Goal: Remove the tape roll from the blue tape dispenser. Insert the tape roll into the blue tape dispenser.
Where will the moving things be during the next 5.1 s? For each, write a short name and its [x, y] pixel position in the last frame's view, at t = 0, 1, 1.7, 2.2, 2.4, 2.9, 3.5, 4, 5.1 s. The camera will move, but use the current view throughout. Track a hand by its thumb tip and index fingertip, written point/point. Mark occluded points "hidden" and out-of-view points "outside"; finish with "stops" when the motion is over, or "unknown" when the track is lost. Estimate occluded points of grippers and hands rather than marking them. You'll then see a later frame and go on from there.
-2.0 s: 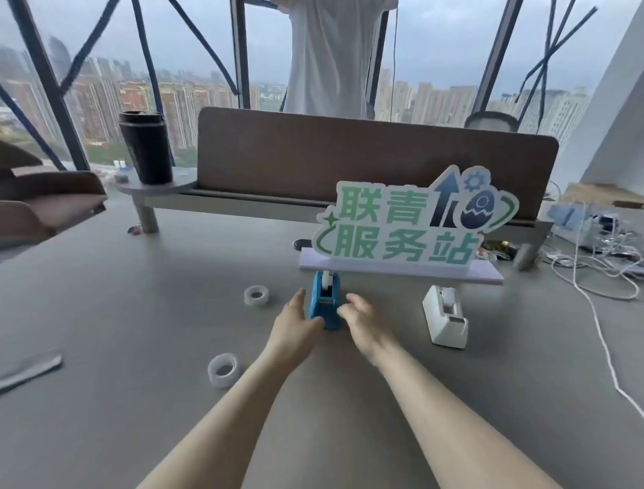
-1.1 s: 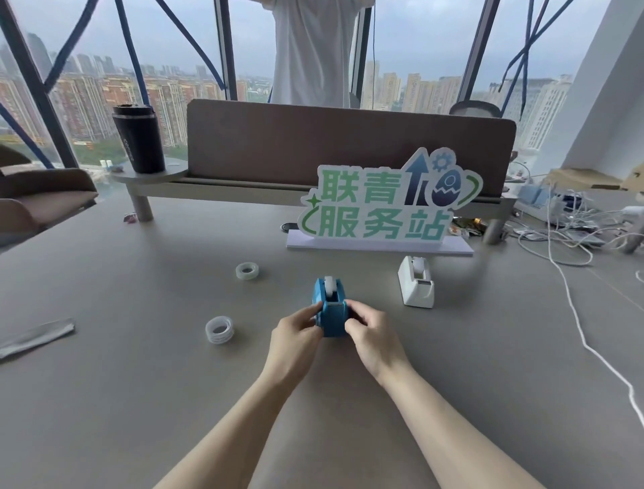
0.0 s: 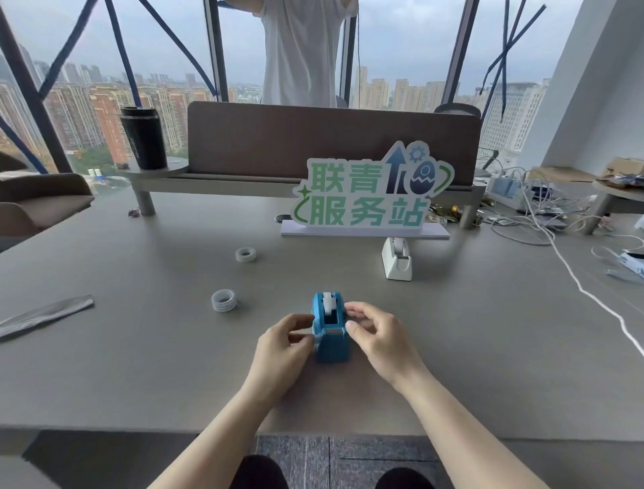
thin whitish tape roll: [329, 301] [330, 293] [328, 296] [328, 294] [328, 294] [333, 295] [313, 286] [260, 294] [269, 298]
small white spindle: hidden [337, 294] [335, 298] [335, 296] [335, 297] [340, 297] [341, 289] [285, 298] [293, 297]
left hand: [310, 340]/[319, 323] [308, 320]/[324, 299] [322, 304]/[326, 293] [323, 308]/[323, 296] [326, 305]/[326, 294] [328, 305]/[332, 293] [317, 301]/[315, 282] [270, 309]/[265, 289] [222, 313]/[227, 283]
right hand: [347, 324]/[342, 305] [327, 302]/[327, 288] [326, 312]/[331, 293] [326, 308]/[332, 299] [326, 309]/[328, 299] [336, 296]/[337, 299] [344, 288]/[341, 284] [285, 298]/[284, 295] [293, 294]/[293, 294]

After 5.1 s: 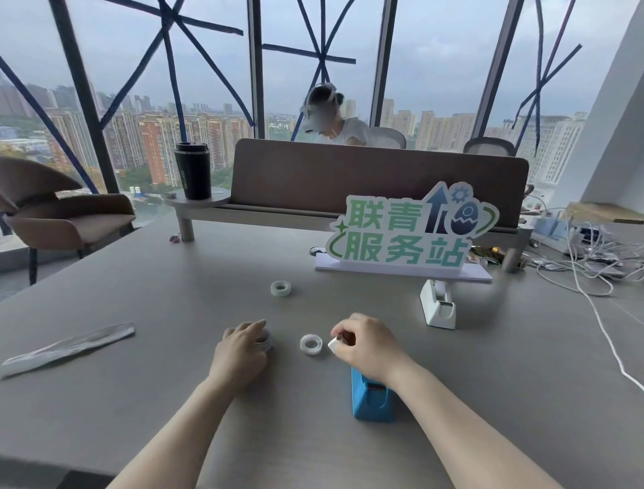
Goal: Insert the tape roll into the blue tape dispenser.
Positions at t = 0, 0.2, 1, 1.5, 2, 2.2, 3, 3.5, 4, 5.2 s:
clear tape roll with printed core: [263, 341] [262, 336] [369, 330] [381, 331] [381, 334] [380, 333] [377, 347] [373, 347] [373, 352] [375, 356]
small white spindle: [333, 343] [336, 338] [381, 333] [388, 333] hidden hidden hidden hidden hidden hidden
left hand: [257, 352]/[263, 319] [271, 339]/[264, 317] [371, 348]/[369, 321] [384, 350]/[369, 329] [384, 350]/[374, 332] [384, 348]/[378, 329] [377, 359]/[379, 342] [375, 357]/[371, 343] [346, 353]/[368, 338] [343, 367]/[369, 344]
right hand: [334, 340]/[333, 339] [338, 336]/[336, 334] [377, 333]/[377, 326] [381, 337]/[383, 325] [385, 336]/[382, 327] [394, 337]/[384, 327] [378, 356]/[378, 339] [375, 357]/[377, 343] [378, 365]/[376, 345] [386, 385]/[387, 390]

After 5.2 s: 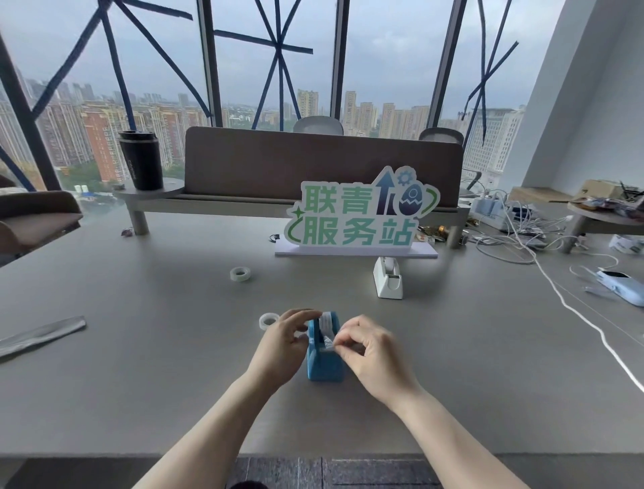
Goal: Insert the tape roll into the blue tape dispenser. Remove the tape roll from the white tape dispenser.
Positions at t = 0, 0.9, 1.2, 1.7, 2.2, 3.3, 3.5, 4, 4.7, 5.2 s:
blue tape dispenser: [324, 352] [324, 348] [324, 348] [324, 313] [318, 272] stops
white tape dispenser: [387, 278] [387, 278] [387, 278] [387, 278] [387, 278] [387, 278] [389, 278] [382, 289] [346, 334] [345, 339]
clear tape roll with printed core: [326, 324] [324, 323] [325, 323] [324, 295] [318, 257] stops
wide white tape roll: [388, 263] [388, 263] [388, 263] [388, 263] [388, 263] [388, 263] [390, 263] [381, 272] [345, 312] [344, 314]
left hand: [298, 337]/[321, 314] [294, 362]/[314, 333] [301, 367]/[315, 335] [318, 343]/[312, 308] [312, 288]/[313, 265] [371, 295]/[373, 283] [384, 294]/[389, 278] [377, 307]/[381, 287] [340, 359]/[352, 339] [324, 335]/[335, 315]
right hand: [335, 347]/[336, 350] [346, 369]/[341, 368] [347, 363]/[340, 334] [334, 337]/[336, 306] [325, 285]/[322, 269] [398, 297]/[411, 275] [396, 300]/[402, 277] [394, 308]/[390, 285] [359, 361]/[354, 329] [360, 320]/[353, 298]

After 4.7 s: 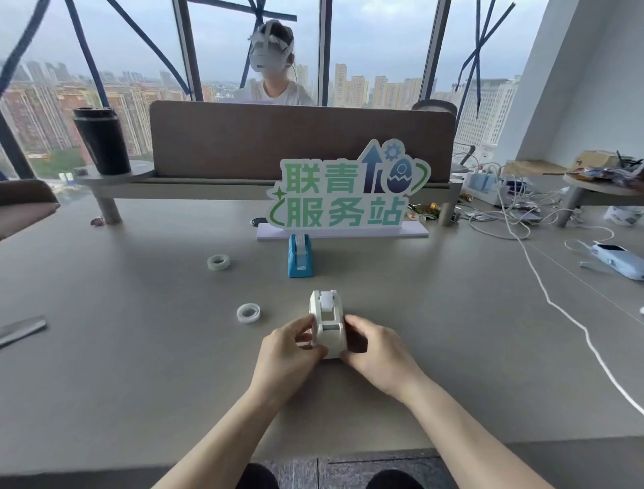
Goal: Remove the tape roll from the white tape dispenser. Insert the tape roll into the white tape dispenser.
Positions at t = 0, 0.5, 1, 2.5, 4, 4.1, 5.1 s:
wide white tape roll: [326, 300] [326, 303] [327, 299] [308, 287] [237, 330] stops
greenish clear tape roll: [218, 262] [218, 262] [218, 262] [218, 262] [218, 262] [220, 263] [292, 269]
small white spindle: hidden hidden hidden [271, 297] [195, 285] [194, 286] [272, 271]
left hand: [321, 352]/[332, 331] [304, 327]/[316, 304] [304, 325]/[318, 301] [274, 302]/[270, 294] [198, 287]/[194, 288] [196, 288]/[194, 288] [274, 278]/[270, 271]
right hand: [342, 352]/[337, 318] [343, 309]/[336, 285] [328, 308]/[322, 296] [308, 295]/[308, 281] [221, 268]/[220, 253] [219, 268]/[218, 255] [285, 263]/[283, 260]

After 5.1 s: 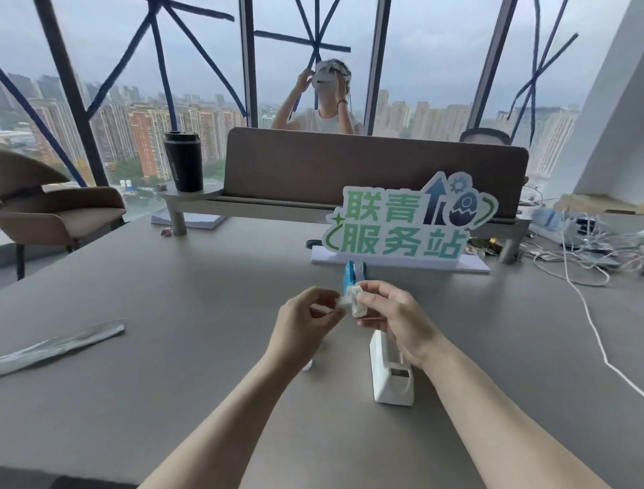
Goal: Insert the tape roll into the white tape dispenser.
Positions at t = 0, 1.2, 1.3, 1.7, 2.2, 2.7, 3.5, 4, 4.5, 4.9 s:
greenish clear tape roll: [358, 300] [406, 314] [406, 314] [409, 318] [409, 324] [408, 325] [400, 327] [401, 328] [401, 333] [400, 337]
small white spindle: [343, 302] [391, 314] [391, 314] [394, 319] hidden hidden hidden hidden hidden hidden
left hand: [345, 309]/[340, 302] [396, 323]/[395, 312] [395, 323]/[396, 312] [399, 324]/[399, 313] [400, 330]/[396, 317] [397, 329]/[394, 317] [395, 329]/[393, 320] [392, 332]/[390, 323] [390, 334]/[390, 326] [385, 333]/[391, 324]
right hand: [356, 296]/[351, 291] [400, 319]/[398, 311] [400, 320]/[398, 312] [403, 322]/[401, 315] [402, 326]/[402, 320] [399, 324]/[401, 320] [392, 325]/[395, 326] [392, 325]/[397, 329] [394, 334]/[399, 331] [403, 345]/[402, 335]

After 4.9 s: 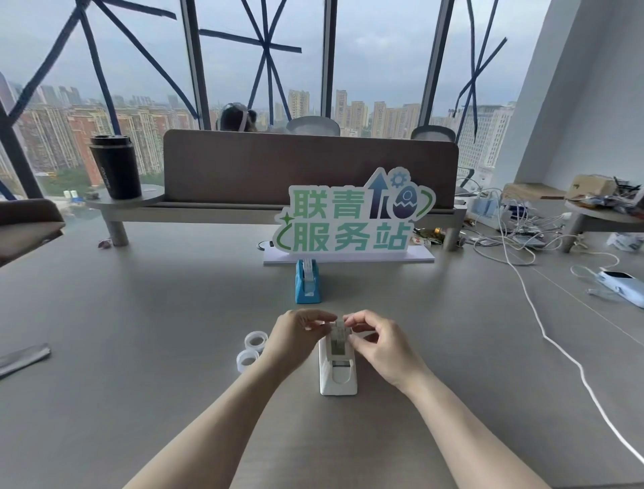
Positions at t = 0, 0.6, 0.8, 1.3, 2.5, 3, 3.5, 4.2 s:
left hand: [330, 327]/[336, 317] [325, 325]/[333, 317] [327, 323]/[334, 316] [325, 325]/[337, 315] [335, 333]/[339, 313] [333, 334]/[338, 313] [332, 335]/[340, 314] [339, 338]/[337, 311]
right hand: [346, 337]/[345, 327] [340, 338]/[338, 320] [341, 329]/[338, 323] [343, 336]/[338, 314] [344, 340]/[341, 324] [346, 328]/[348, 332] [351, 322]/[349, 325] [337, 336]/[337, 314]

